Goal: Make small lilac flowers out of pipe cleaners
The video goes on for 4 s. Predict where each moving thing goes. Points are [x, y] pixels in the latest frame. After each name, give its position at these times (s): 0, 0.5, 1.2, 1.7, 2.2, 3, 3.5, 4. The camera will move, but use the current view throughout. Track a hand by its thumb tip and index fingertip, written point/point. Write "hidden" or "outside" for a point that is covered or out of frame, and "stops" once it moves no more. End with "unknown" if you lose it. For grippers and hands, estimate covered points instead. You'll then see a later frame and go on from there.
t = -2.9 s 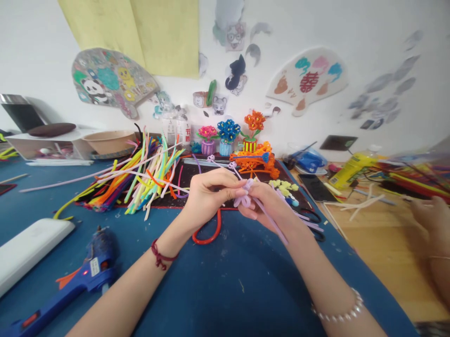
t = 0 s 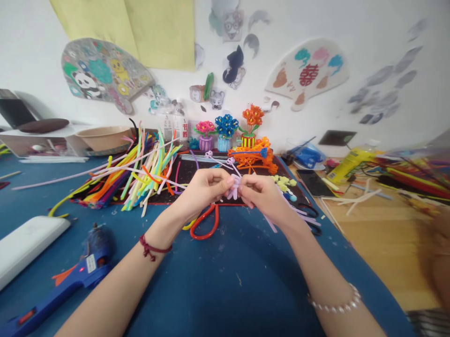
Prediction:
left hand: [244, 181]/[232, 192] [243, 180]/[232, 190] [240, 174]/[232, 182] [249, 190]/[246, 181] [248, 188]/[240, 171] [240, 188]/[233, 199] [244, 189]/[237, 200] [247, 184]/[235, 200]

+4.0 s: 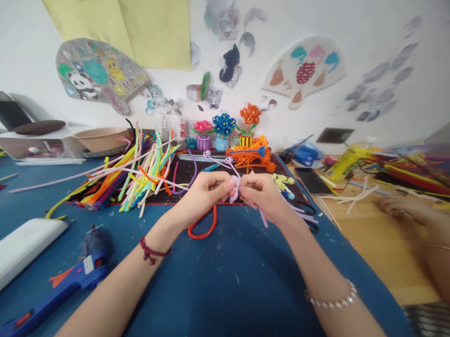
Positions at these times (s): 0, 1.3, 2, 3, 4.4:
lilac pipe cleaner flower: [235, 188] [238, 188] [235, 197] [233, 181] [234, 182]
left hand: [242, 183]/[232, 199] [243, 188]/[241, 181] [242, 191]/[241, 191] [239, 176]/[234, 187] [239, 181]/[230, 196]
right hand: [238, 192]/[245, 200] [239, 190]/[245, 198] [235, 195]/[239, 202] [234, 185]/[234, 192] [234, 185]/[238, 193]

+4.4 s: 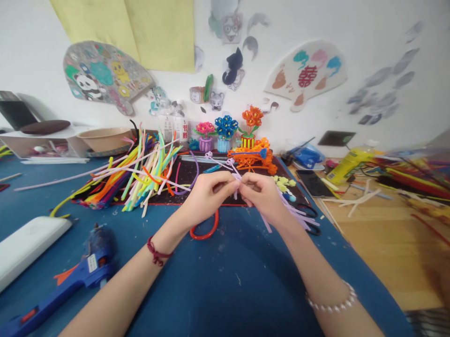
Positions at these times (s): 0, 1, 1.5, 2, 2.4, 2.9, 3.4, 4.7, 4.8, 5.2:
lilac pipe cleaner flower: [237, 183] [239, 187] [239, 187] [238, 186] [236, 192] [240, 175] [234, 178] [239, 187] [238, 188] [240, 185]

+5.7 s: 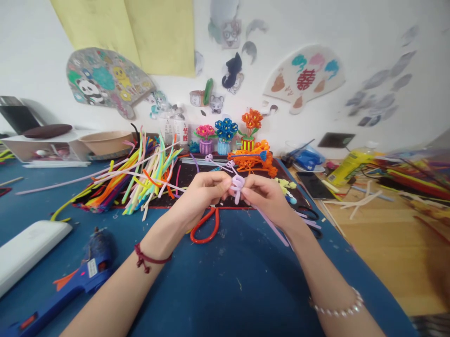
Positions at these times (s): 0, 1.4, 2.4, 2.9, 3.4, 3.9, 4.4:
left hand: [243, 185]/[231, 196] [238, 178]/[230, 181] [233, 185]/[233, 193] [243, 184]/[237, 192] [241, 186]/[235, 195] [245, 188]/[237, 198] [241, 183]/[236, 192]
right hand: [239, 190]/[246, 201] [241, 180]/[241, 193] [238, 189]/[242, 197] [239, 188]/[244, 196] [238, 191]/[243, 200] [242, 191]/[248, 200] [242, 192]/[244, 198]

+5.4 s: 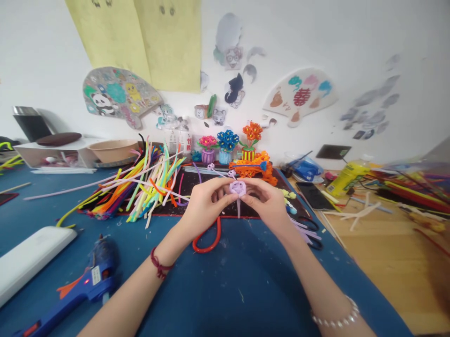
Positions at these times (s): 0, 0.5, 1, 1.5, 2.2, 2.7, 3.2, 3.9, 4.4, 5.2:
lilac pipe cleaner flower: [238, 188] [240, 192] [242, 197] [242, 196] [242, 193] [241, 192] [241, 197] [238, 198] [237, 195] [238, 199]
left hand: [240, 196]/[237, 183] [242, 198]/[245, 189] [240, 198]/[240, 196] [241, 198]/[233, 198] [241, 201]/[240, 201] [243, 201]/[239, 193] [243, 201]/[239, 199] [239, 199]/[235, 202] [241, 195]/[234, 195] [243, 203]/[231, 206]
right hand: [240, 196]/[239, 182] [240, 198]/[241, 192] [242, 201]/[244, 194] [242, 202]/[245, 193] [241, 199]/[241, 188] [241, 198]/[243, 190] [240, 201]/[241, 195] [239, 201]/[238, 196] [235, 206]/[236, 192] [238, 202]/[236, 197]

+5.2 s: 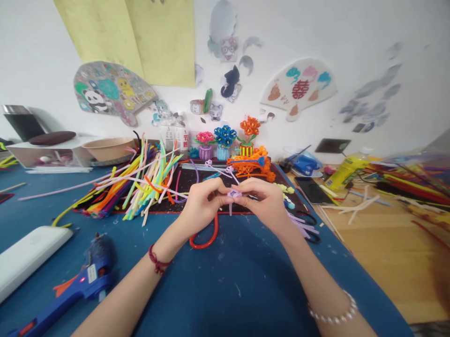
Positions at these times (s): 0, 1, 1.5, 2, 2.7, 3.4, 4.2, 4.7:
lilac pipe cleaner flower: [233, 195] [237, 183] [238, 186] [238, 190] [236, 185] [236, 183] [232, 194] [232, 195]
left hand: [238, 199]/[227, 202] [238, 193]/[228, 185] [237, 194]/[235, 182] [238, 196]/[239, 189] [237, 193]/[232, 178] [237, 193]/[227, 183] [230, 198]/[221, 210] [225, 203]/[215, 210]
right hand: [233, 199]/[231, 194] [236, 193]/[233, 174] [236, 195]/[237, 178] [237, 195]/[237, 188] [236, 193]/[235, 180] [235, 189]/[233, 193] [236, 198]/[241, 207] [236, 199]/[240, 207]

